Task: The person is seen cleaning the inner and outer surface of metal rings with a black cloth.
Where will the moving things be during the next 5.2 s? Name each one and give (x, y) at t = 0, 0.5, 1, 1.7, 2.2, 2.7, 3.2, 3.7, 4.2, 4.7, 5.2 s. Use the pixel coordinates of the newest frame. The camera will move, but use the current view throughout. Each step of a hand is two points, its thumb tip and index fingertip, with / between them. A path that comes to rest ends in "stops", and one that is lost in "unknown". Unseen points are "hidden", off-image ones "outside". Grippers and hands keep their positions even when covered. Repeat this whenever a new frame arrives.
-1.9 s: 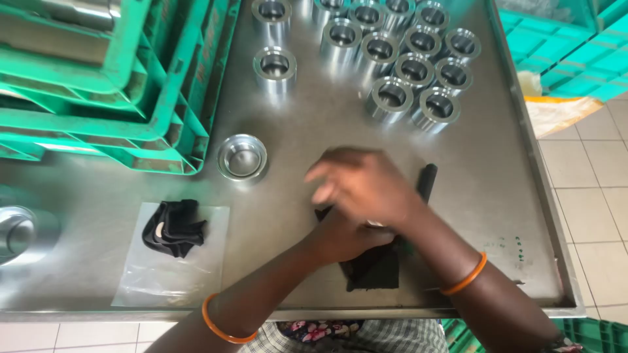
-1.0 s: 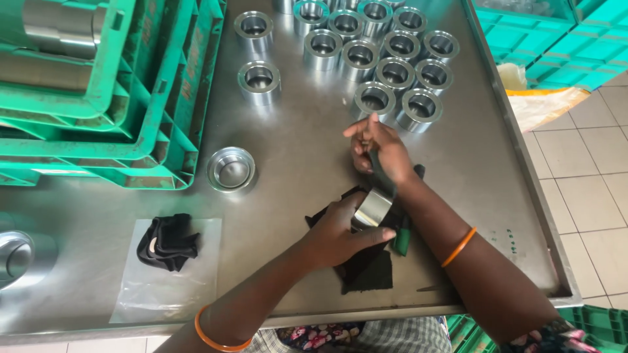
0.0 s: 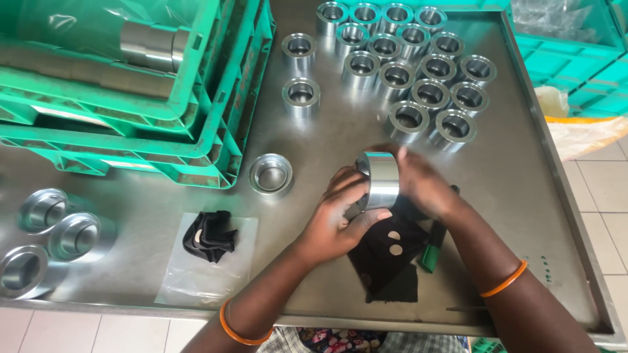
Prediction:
shiny metal ring: (378, 180) (380, 179) (375, 179) (363, 174) (340, 179) (342, 187) (318, 155) (299, 153) stops
shiny metal ring: (406, 122) (406, 122) (406, 122) (406, 122) (406, 122) (406, 122) (411, 138) (373, 179) (376, 177) (380, 187) (381, 181)
left hand: (386, 214)/(381, 189) (389, 207)/(387, 182) (381, 202)/(382, 182) (345, 171)/(363, 165) (295, 151)/(342, 141) (343, 180)/(312, 123) (341, 182)/(335, 135) (373, 200)/(376, 183) (379, 208)/(375, 189) (386, 217)/(382, 195) (387, 214)/(382, 193)
right hand: (400, 150)/(368, 153) (377, 187)/(365, 173) (390, 168)/(373, 142) (371, 172)/(363, 159) (352, 216)/(347, 195) (370, 227)/(352, 235) (394, 164)/(383, 151) (378, 166)/(366, 148) (367, 188)/(356, 173) (376, 176)/(371, 151) (376, 179)/(368, 149)

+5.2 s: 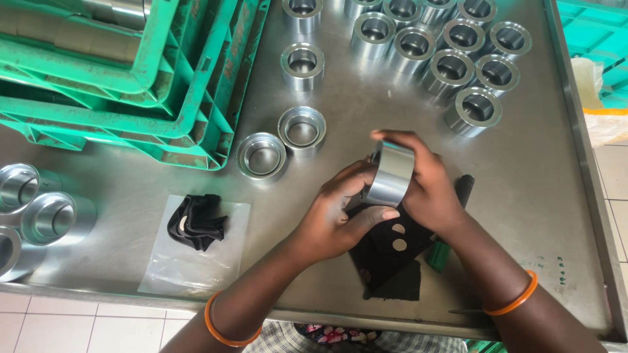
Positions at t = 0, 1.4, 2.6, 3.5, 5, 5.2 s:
shiny metal ring: (390, 174) (342, 183) (293, 186) stops
shiny metal ring: (302, 67) (302, 67) (305, 76) (379, 183) (371, 177) (375, 173)
left hand: (394, 214)/(390, 189) (310, 143)/(360, 133) (305, 100)/(303, 86) (374, 210)/(371, 194) (378, 215)/(373, 187) (378, 213)/(372, 187)
right hand: (384, 171)/(378, 136) (353, 202)/(351, 164) (378, 190)/(382, 186) (386, 178)/(375, 144) (380, 172)/(374, 137) (378, 173)/(374, 140)

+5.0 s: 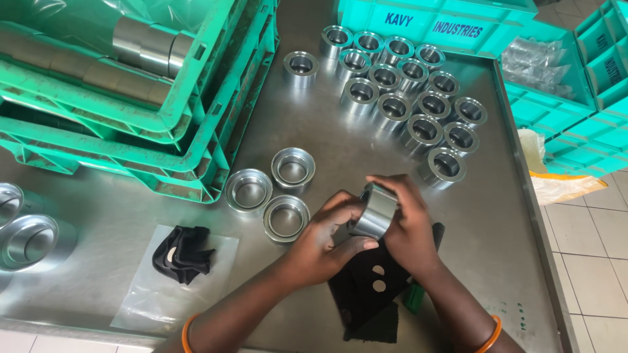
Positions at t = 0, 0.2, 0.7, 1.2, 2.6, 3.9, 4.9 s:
shiny metal ring: (374, 211) (375, 208) (374, 210) (389, 259) (368, 245) (393, 268) (394, 264)
dark green abrasive cloth: hidden hidden hidden hidden (385, 208) (378, 226) hidden
left hand: (376, 247)/(371, 221) (376, 245)/(370, 221) (377, 245)/(372, 221) (396, 293)/(391, 261) (377, 276)/(372, 244) (401, 293)/(397, 270) (392, 289)/(406, 262)
right hand: (375, 208)/(372, 176) (371, 209)/(369, 178) (375, 207)/(362, 182) (366, 195)/(368, 188) (382, 175)/(371, 181) (384, 202)/(346, 207) (332, 265)/(311, 211)

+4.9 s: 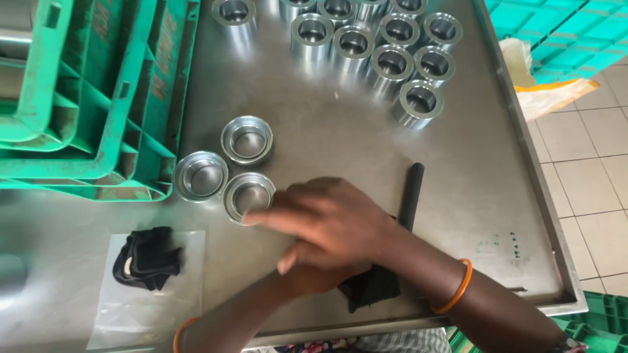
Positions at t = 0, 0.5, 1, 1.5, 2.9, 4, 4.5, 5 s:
shiny metal ring: (363, 246) (360, 245) (365, 243) (360, 236) (341, 201) (301, 190) (308, 208) (301, 197)
shiny metal ring: (418, 104) (418, 104) (418, 104) (418, 104) (418, 104) (418, 104) (418, 104) (406, 126)
left hand: (366, 272)/(375, 242) (371, 269)/(374, 246) (374, 267)/(372, 233) (376, 274)/(363, 240) (350, 239)/(345, 212) (251, 170)/(298, 151) (274, 177)/(312, 174) (334, 213)/(313, 181)
right hand: (279, 273)/(250, 216) (305, 195)/(282, 185) (338, 171)/(313, 184) (330, 183)/(328, 179) (349, 188)/(332, 161) (311, 226)/(306, 187) (320, 288)/(280, 240) (383, 152)/(378, 126)

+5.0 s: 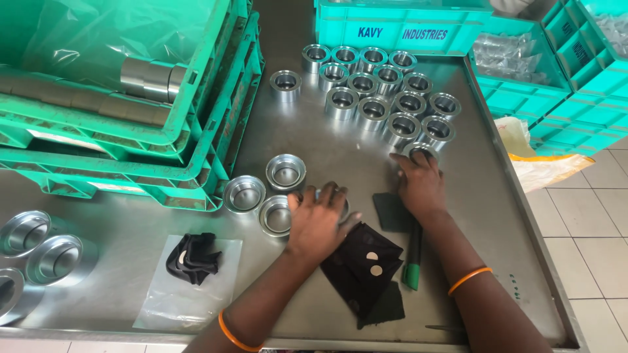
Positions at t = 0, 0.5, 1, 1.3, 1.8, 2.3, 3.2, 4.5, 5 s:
shiny metal ring: (332, 207) (314, 191) stops
shiny metal ring: (420, 158) (363, 204) (363, 199) (365, 199) (360, 201) (363, 202) (351, 225) hidden (375, 241)
dark green abrasive cloth: (391, 212) (391, 212) (391, 212) (391, 212) (391, 212) hidden hidden (382, 199) (378, 206)
left hand: (360, 218)/(344, 191) (365, 228)/(363, 212) (368, 225)/(360, 205) (368, 226)/(362, 207) (367, 229)/(360, 210) (368, 236)/(359, 210) (368, 260)/(371, 232) (383, 274)/(387, 246) (374, 268)/(380, 237)
right hand: (400, 178)/(397, 156) (361, 196)/(350, 173) (359, 208)/(351, 190) (364, 206)/(354, 189) (349, 206)/(348, 181) (350, 207)/(353, 177) (341, 218)/(350, 185) (335, 213)/(353, 197) (369, 178)/(372, 180)

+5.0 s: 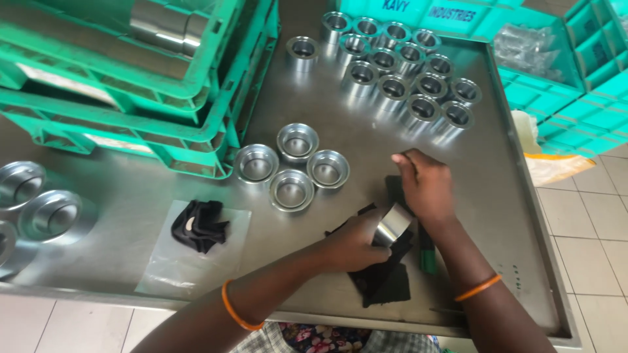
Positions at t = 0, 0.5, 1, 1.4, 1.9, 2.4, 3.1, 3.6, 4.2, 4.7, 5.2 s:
shiny metal ring: (391, 226) (390, 234) hidden hidden hidden (391, 224) (388, 230) (391, 229) (376, 188) (380, 188) (383, 236)
dark green abrasive cloth: (396, 190) (418, 195) hidden hidden hidden (399, 189) (394, 184) (404, 177) (417, 169) stops
left hand: (388, 253)/(395, 222) (399, 257)/(401, 237) (400, 255)/(398, 238) (405, 252)/(401, 234) (381, 225)/(391, 220) (391, 255)/(392, 233) (386, 256)/(399, 230) (393, 259)/(398, 231) (385, 218)/(386, 196) (391, 219)/(392, 195) (390, 252)/(395, 220)
right hand: (392, 160)/(393, 163) (422, 140)/(410, 160) (380, 210)/(329, 200) (355, 214)/(325, 192) (343, 216)/(325, 191) (415, 142)/(372, 163) (404, 158)/(358, 167) (386, 162)/(369, 171) (377, 196)/(364, 181) (415, 165)/(386, 154) (371, 188)/(376, 158)

